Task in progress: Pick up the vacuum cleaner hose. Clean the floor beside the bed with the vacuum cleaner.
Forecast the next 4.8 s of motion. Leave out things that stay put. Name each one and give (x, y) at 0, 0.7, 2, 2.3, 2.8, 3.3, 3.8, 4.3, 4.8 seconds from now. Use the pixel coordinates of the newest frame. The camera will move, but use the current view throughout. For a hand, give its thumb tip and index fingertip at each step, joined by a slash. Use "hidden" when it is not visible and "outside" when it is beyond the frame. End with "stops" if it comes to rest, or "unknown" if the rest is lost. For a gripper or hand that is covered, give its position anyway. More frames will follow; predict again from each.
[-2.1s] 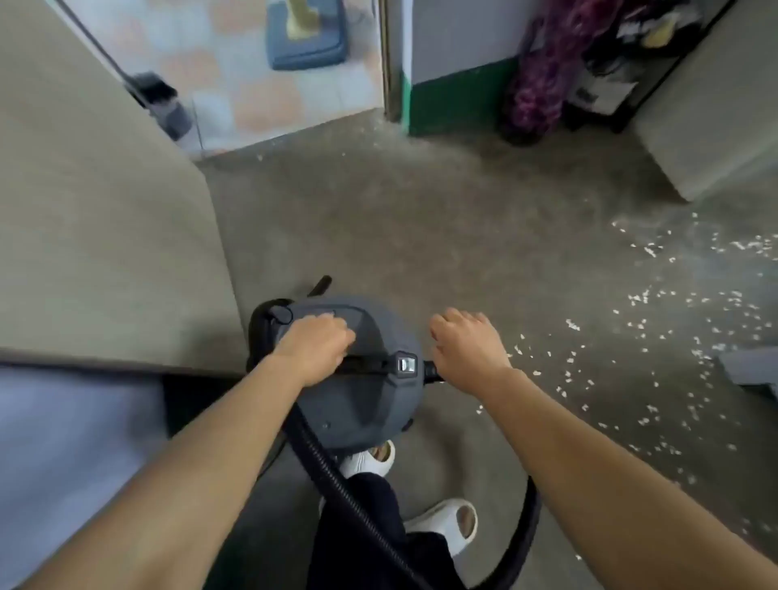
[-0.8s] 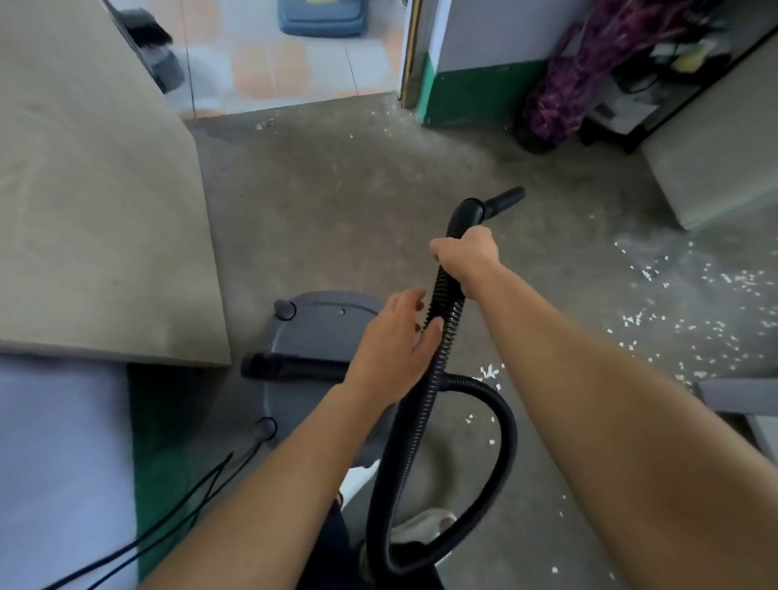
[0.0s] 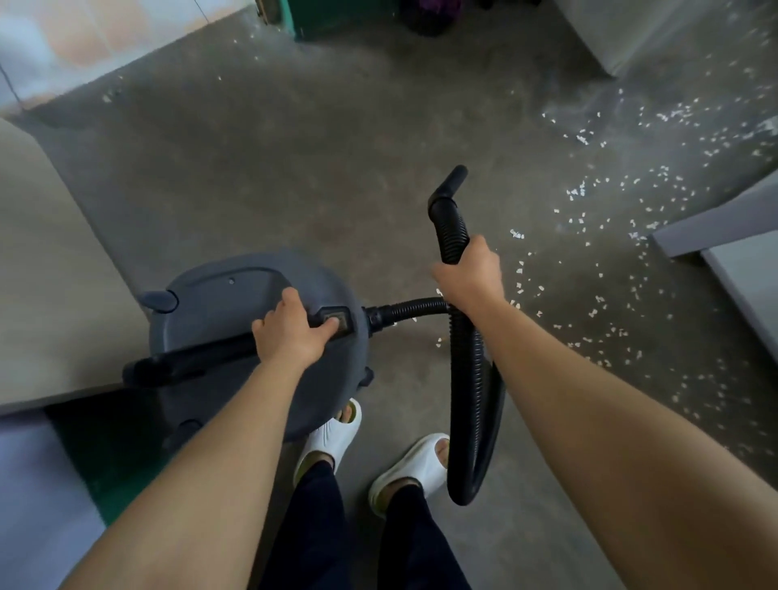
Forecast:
black ribbed vacuum hose with nozzle: (468, 353) hidden hidden hidden outside outside outside outside outside

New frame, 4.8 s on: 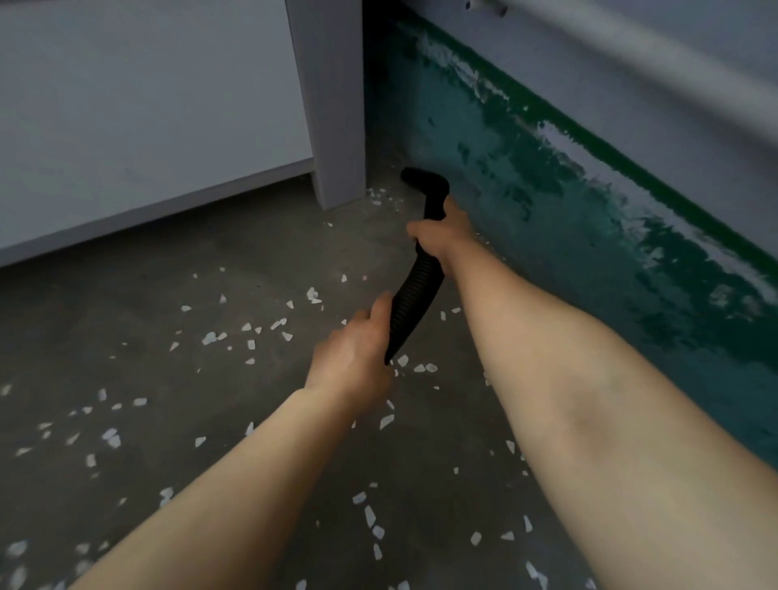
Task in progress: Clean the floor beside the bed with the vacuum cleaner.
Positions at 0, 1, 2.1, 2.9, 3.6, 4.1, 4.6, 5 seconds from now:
black ribbed vacuum hose with nozzle: (415, 296) (408, 317) (475, 427) (445, 427) (442, 421) (464, 480) outside outside
left hand: (379, 357)/(390, 284) (363, 383)/(378, 312) (405, 504)/(453, 411) (369, 506)/(417, 417) (367, 498)/(416, 413) (368, 555)/(432, 474) outside outside
right hand: (409, 232)/(447, 195) (410, 246)/(457, 213) (484, 328)/(543, 277) (462, 345)/(528, 305) (466, 337)/(533, 300) (478, 390)/(527, 344) (555, 516)/(674, 470) (478, 519)/(580, 486)

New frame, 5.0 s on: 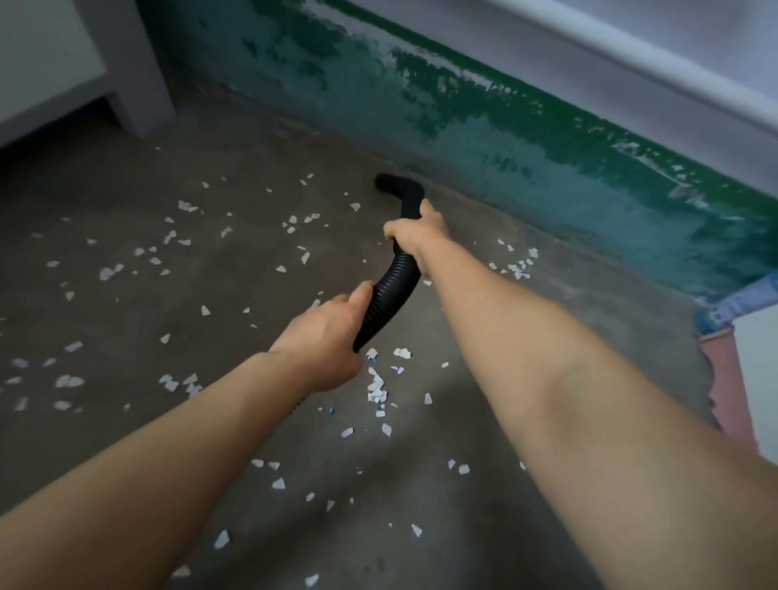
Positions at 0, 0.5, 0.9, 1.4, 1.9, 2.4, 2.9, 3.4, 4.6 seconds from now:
black ribbed vacuum hose with nozzle: (394, 288) (522, 333) (596, 398) (578, 394) (588, 384) (568, 355) (450, 307) (586, 419) (476, 383)
left hand: (354, 342)/(373, 273) (481, 369)/(515, 312) (546, 432)/(590, 380) (533, 442)/(574, 382) (542, 421)/(585, 363) (523, 402)/(564, 337) (418, 367)/(442, 289) (514, 466)/(565, 389) (421, 454)/(451, 391)
right hand: (388, 232)/(425, 199) (528, 278)/(565, 259) (595, 341)/(607, 320) (581, 336)/(590, 316) (607, 333)/(645, 319) (561, 301)/(572, 281) (440, 247)/(470, 215) (598, 344)/(614, 306) (465, 303)/(477, 257)

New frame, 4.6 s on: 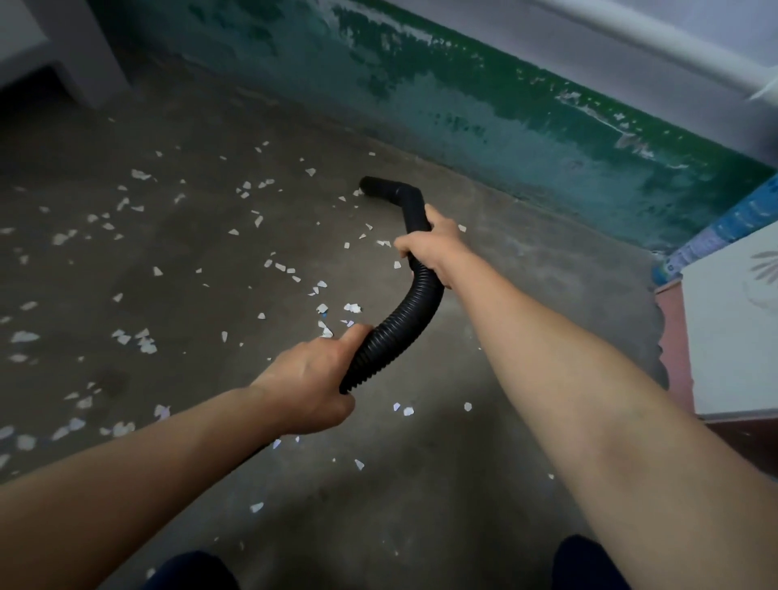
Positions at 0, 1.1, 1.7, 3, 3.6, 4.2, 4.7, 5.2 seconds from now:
black ribbed vacuum hose with nozzle: (404, 325) (349, 274) (247, 272) (121, 323) (141, 370) outside outside outside
left hand: (340, 384)/(370, 327) (298, 338)/(318, 282) (186, 345)/(197, 268) (39, 432)/(13, 341) (28, 506)/(29, 418) outside outside outside
right hand: (397, 252)/(415, 211) (327, 210)/(335, 178) (221, 198)/(229, 155) (68, 239)/(44, 194) (92, 273)/(60, 227) outside outside outside

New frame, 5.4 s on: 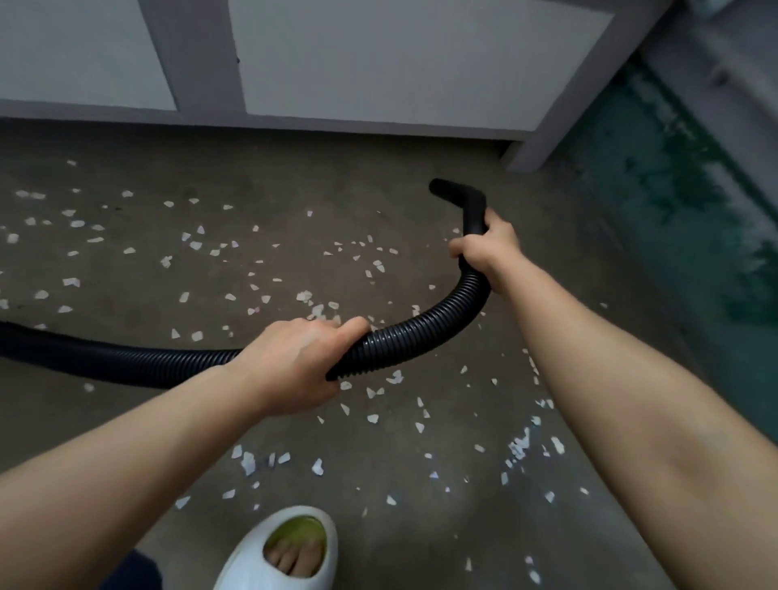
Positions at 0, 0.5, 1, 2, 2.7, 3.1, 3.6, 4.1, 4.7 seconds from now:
black ribbed vacuum hose with nozzle: (423, 332) (513, 388) (514, 340) (715, 377) (737, 349) outside outside outside outside
left hand: (335, 365)/(360, 334) (430, 420)/(457, 388) (446, 348)/(472, 314) (698, 370)/(737, 305) (737, 331)/(762, 271) outside outside outside outside
right hand: (451, 248)/(467, 217) (535, 304)/(548, 277) (549, 292)/(575, 297) (704, 315)/(702, 342) (723, 294)/(718, 341) (777, 344)/(757, 365) outside outside outside

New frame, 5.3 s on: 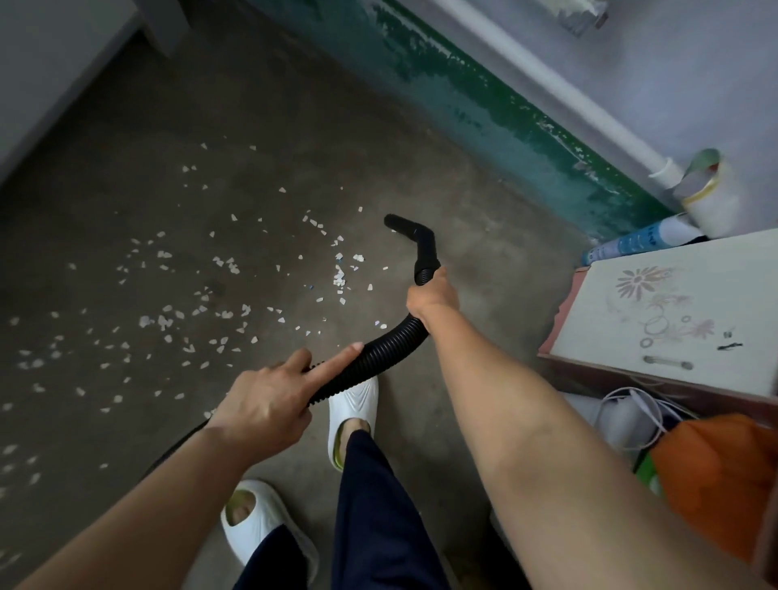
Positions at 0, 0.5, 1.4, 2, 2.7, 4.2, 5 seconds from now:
black ribbed vacuum hose with nozzle: (383, 353) (375, 370) (346, 309) (322, 287) (332, 331) (414, 533) (403, 474)
left hand: (304, 393)/(350, 333) (299, 408)/(341, 357) (262, 366)/(287, 297) (249, 345)/(262, 269) (240, 393)/(255, 319) (316, 555)/(386, 537) (314, 519)/(369, 483)
right hand: (419, 293)/(440, 271) (413, 306)/(426, 293) (369, 246)/(386, 237) (356, 217)/(365, 205) (357, 250)/(362, 241) (471, 464)/(482, 461) (456, 391)/(471, 378)

